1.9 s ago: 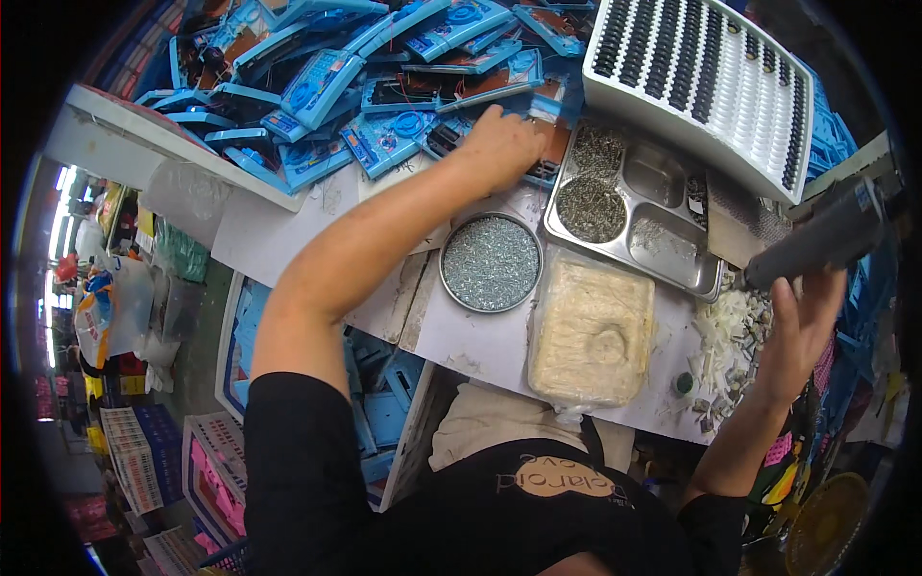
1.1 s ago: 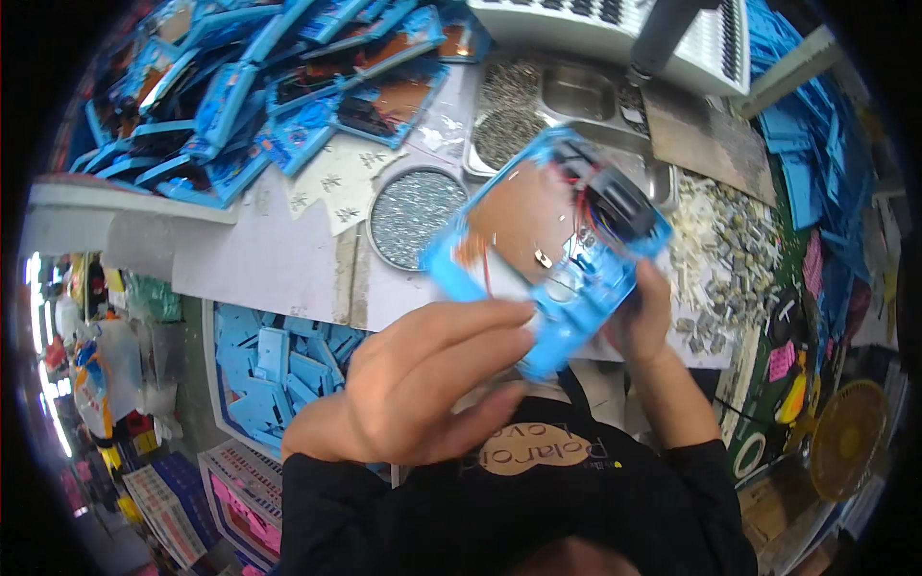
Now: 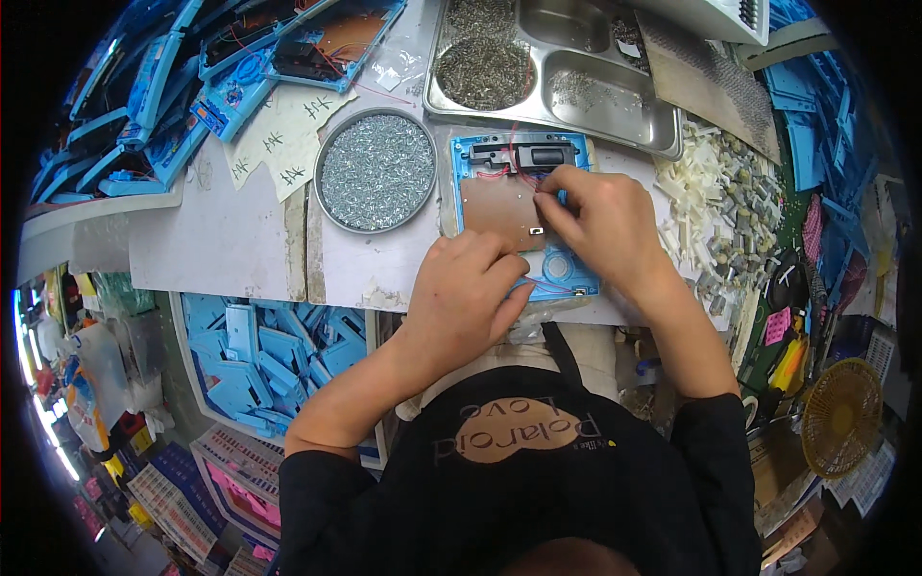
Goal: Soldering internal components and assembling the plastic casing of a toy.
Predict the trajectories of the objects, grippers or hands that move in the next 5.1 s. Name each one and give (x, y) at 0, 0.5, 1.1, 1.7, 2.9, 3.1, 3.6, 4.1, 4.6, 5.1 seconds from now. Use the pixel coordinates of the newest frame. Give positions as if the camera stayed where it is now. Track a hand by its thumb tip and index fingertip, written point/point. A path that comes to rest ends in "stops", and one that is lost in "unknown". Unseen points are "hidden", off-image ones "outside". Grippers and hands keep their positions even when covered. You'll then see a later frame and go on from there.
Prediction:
white plastic lever piece: hidden hidden hidden (616, 215) hidden hidden hidden (685, 240) (603, 287) (647, 270)
left hand: (522, 291)/(522, 269) (537, 344)/(548, 327) (473, 335)/(471, 316) (469, 321)/(476, 304) (470, 320)/(479, 297) (471, 320)/(475, 300) (482, 297)/(490, 276) (624, 109)/(628, 98) (552, 272)/(569, 280) (568, 220)/(567, 208)
right hand: (538, 200)/(555, 193) (559, 314)/(550, 277) (491, 315)/(493, 276) unknown

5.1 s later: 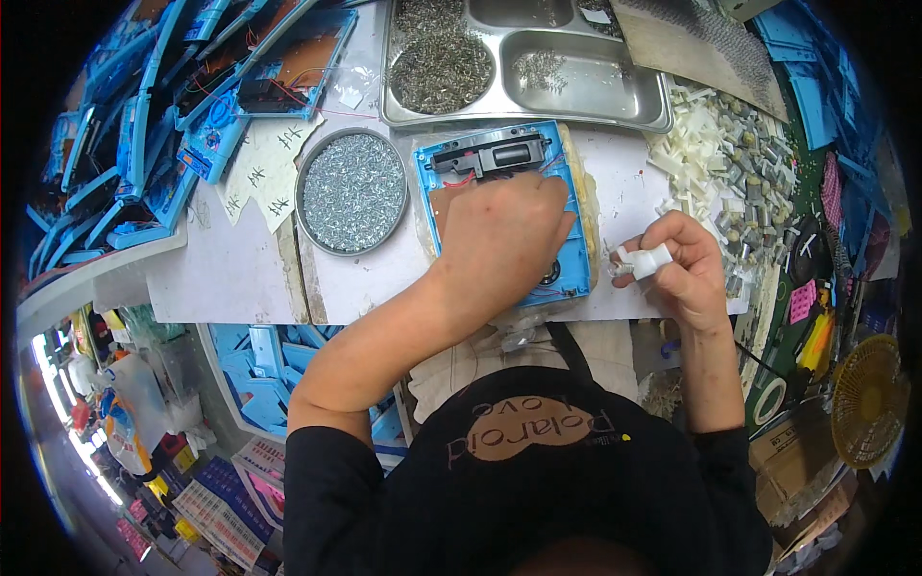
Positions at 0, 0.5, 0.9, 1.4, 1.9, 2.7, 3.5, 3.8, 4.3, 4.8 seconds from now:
white plastic lever piece: (643, 261) (634, 239) (567, 231) (543, 234) (551, 229) hidden hidden (554, 230) stops
small silver motor: hidden hidden hidden hidden hidden (641, 214) (616, 268) (670, 284) (701, 274) (709, 242)
left hand: (553, 213)/(551, 201) (556, 209)/(548, 201) (512, 218)/(505, 214) (517, 221)/(507, 218) (494, 218)/(490, 216) (570, 245)/(585, 221) (584, 265)/(601, 235) (666, 51)/(652, 39) (653, 17)/(639, 6) (642, 24)/(633, 13)
right hand: (656, 281)/(637, 237) (641, 258)/(647, 227) (592, 246)/(584, 218) (566, 255)/(561, 226) (553, 249)/(540, 193) (646, 232)/(652, 206) (628, 290)/(616, 220) (676, 312)/(650, 241) (700, 305)/(695, 238) (701, 265)/(709, 228)

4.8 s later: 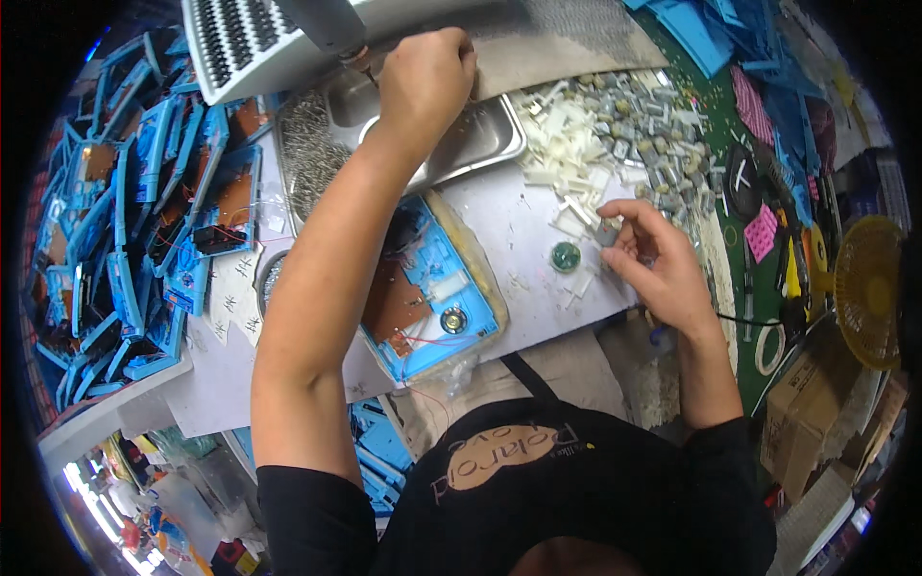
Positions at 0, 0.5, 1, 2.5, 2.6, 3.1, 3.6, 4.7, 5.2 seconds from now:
small silver motor: (608, 230) (594, 246) (580, 245) (492, 334) (485, 338) (476, 342) (541, 232) (442, 247) hidden
left hand: (471, 56)/(462, 48) (487, 39)/(476, 35) (489, 202)/(488, 188) (469, 347)/(456, 341) (467, 351)/(450, 340) (457, 354)/(443, 350) (421, 258)/(405, 237) (400, 314)/(392, 301) (400, 320)/(394, 305)
right hand: (609, 255)/(603, 216) (597, 269)/(587, 229) (592, 261)/(573, 227) (492, 351)/(472, 316) (490, 356)/(472, 330) (493, 348)/(465, 336) (540, 250)/(538, 215) (454, 249)/(442, 232) (420, 266)/(398, 257)

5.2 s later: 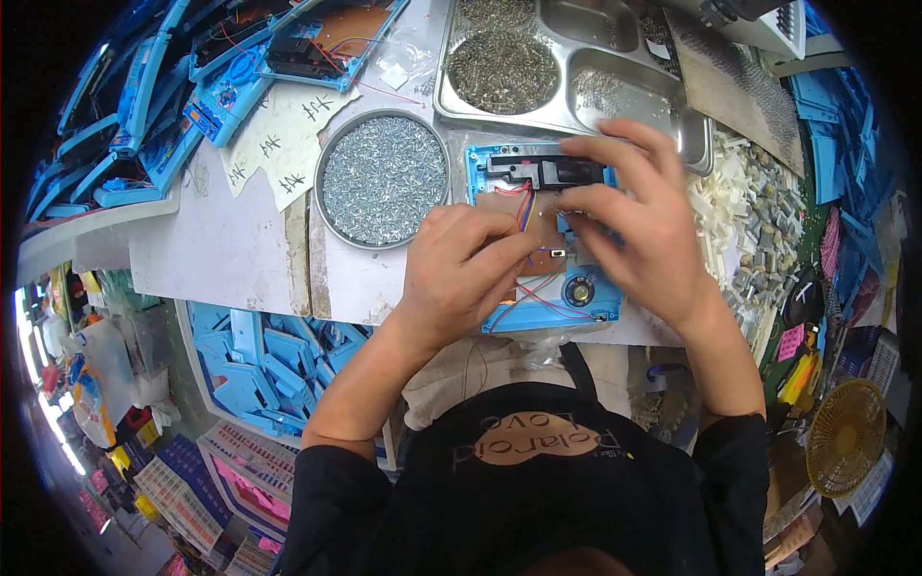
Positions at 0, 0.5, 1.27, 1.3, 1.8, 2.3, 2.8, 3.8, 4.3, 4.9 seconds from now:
black soldering iron: hidden hidden hidden hidden hidden hidden hidden (812, 367) (806, 409) (684, 307)
left hand: (513, 261)/(530, 243) (484, 237)/(491, 222) (572, 205)/(583, 190) (573, 205)/(584, 191) (587, 214)/(593, 201) (577, 221)/(587, 212) (582, 213)/(594, 205) (575, 228)/(595, 218) stops
right hand: (584, 219)/(579, 199) (565, 211)/(562, 193) (603, 205)/(612, 192) (603, 206)/(612, 193) (618, 222)/(627, 199) (570, 335)/(568, 315) (732, 308)/(750, 283) (812, 379)/(809, 358) (805, 420)/(809, 402) (672, 311)/(684, 284)

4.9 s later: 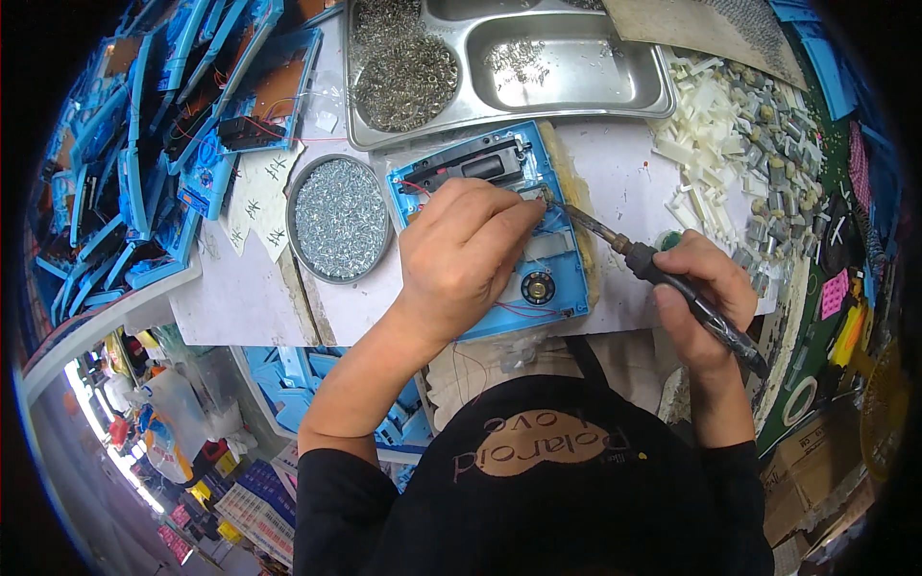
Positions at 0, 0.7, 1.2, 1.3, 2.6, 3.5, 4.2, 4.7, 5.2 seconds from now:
black soldering iron: (666, 285) (665, 283) (675, 279) (675, 277) (672, 277) (646, 275) (662, 274) (685, 260) (693, 262)
left hand: (524, 224)/(535, 208) (523, 223)/(534, 208) (522, 224)/(535, 206) (520, 225)/(533, 207) (513, 213)/(517, 195) (520, 204)/(521, 193) (520, 207)/(521, 181) (460, 219)/(452, 190) (495, 231)/(504, 214)
right hand: (651, 292)/(661, 257) (651, 291)/(659, 261) (661, 290)/(673, 255) (663, 291)/(675, 256) (656, 287)/(668, 253) (629, 281)/(639, 253) (644, 281)/(657, 250) (675, 272)/(690, 238) (681, 273)/(695, 243)

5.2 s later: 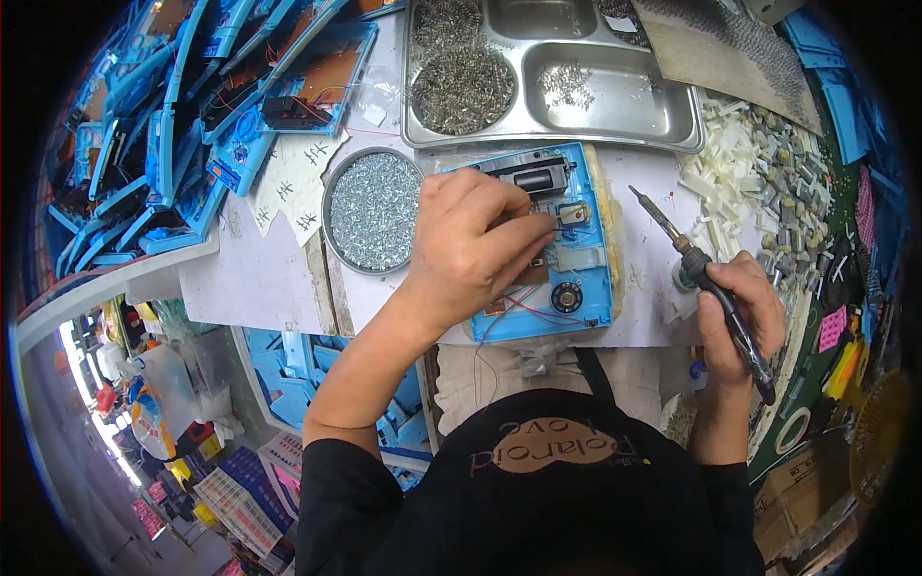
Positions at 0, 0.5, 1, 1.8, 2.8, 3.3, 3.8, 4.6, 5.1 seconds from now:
black soldering iron: (709, 285) (698, 278) (592, 182) (648, 212) (624, 286) (638, 285) (639, 275) (634, 264) (653, 272)
left hand: (531, 240)/(544, 224) (480, 213)/(474, 203) (526, 219)/(527, 207) (522, 221)/(515, 217) (517, 212)/(506, 212) stops
right hand: (697, 294)/(713, 268) (686, 290)/(701, 258) (557, 207)/(558, 137) (619, 235)/(623, 185) (606, 286)/(612, 259) (624, 290)/(631, 262) (626, 281)/(629, 250) (618, 268)/(620, 235) (637, 284)/(647, 246)

